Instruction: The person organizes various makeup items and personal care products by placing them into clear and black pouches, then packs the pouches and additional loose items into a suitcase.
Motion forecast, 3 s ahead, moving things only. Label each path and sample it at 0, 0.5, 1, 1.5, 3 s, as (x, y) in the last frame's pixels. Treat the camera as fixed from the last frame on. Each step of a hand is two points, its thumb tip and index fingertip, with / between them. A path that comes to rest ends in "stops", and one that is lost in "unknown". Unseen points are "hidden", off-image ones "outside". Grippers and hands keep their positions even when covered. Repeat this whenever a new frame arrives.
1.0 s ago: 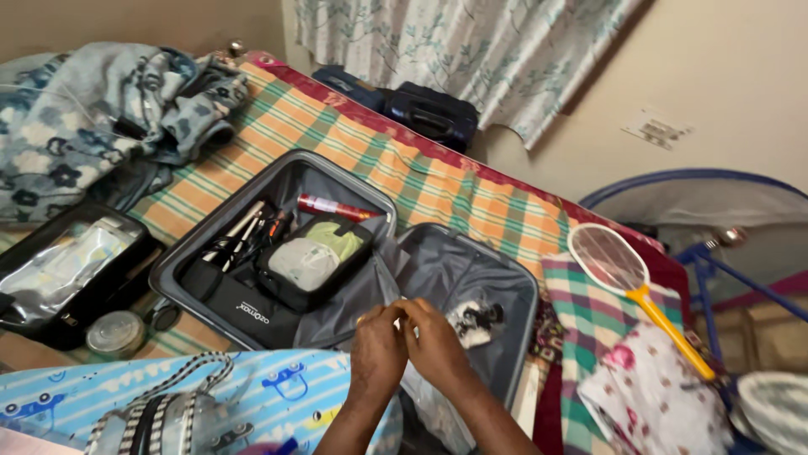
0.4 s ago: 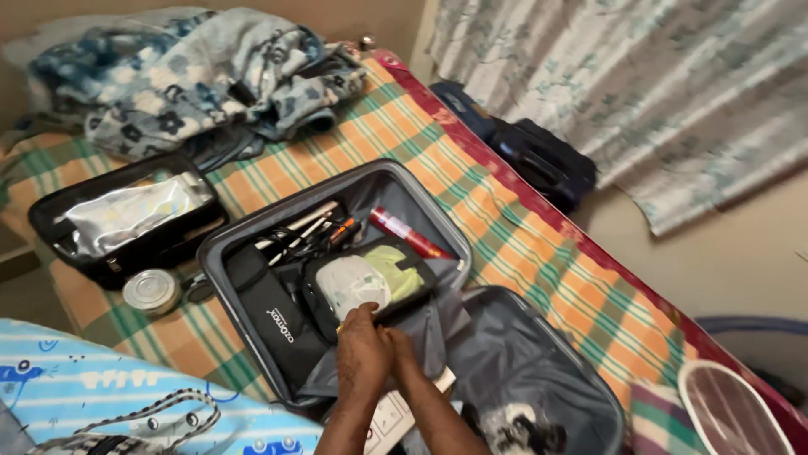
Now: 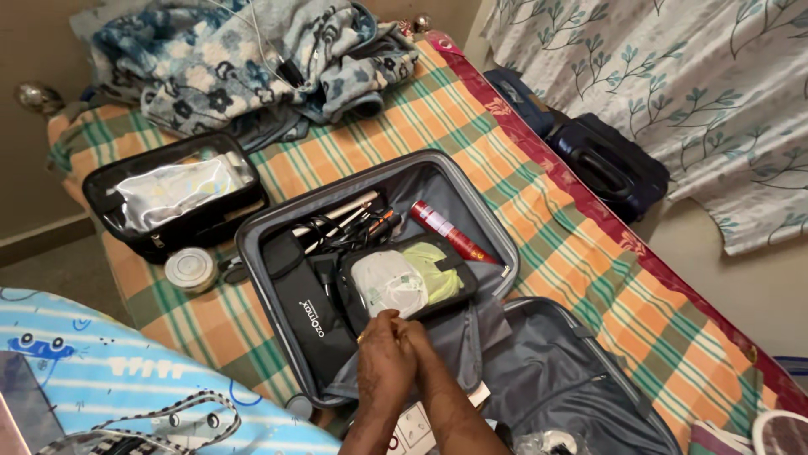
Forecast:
black clear-topped pouch with white and green contents: (407, 279) (441, 319) outside outside hidden
left hand: (402, 335)/(396, 312) (382, 324)/(370, 310) outside outside unknown
right hand: (387, 313)/(377, 320) (481, 368)/(470, 351) outside outside unknown

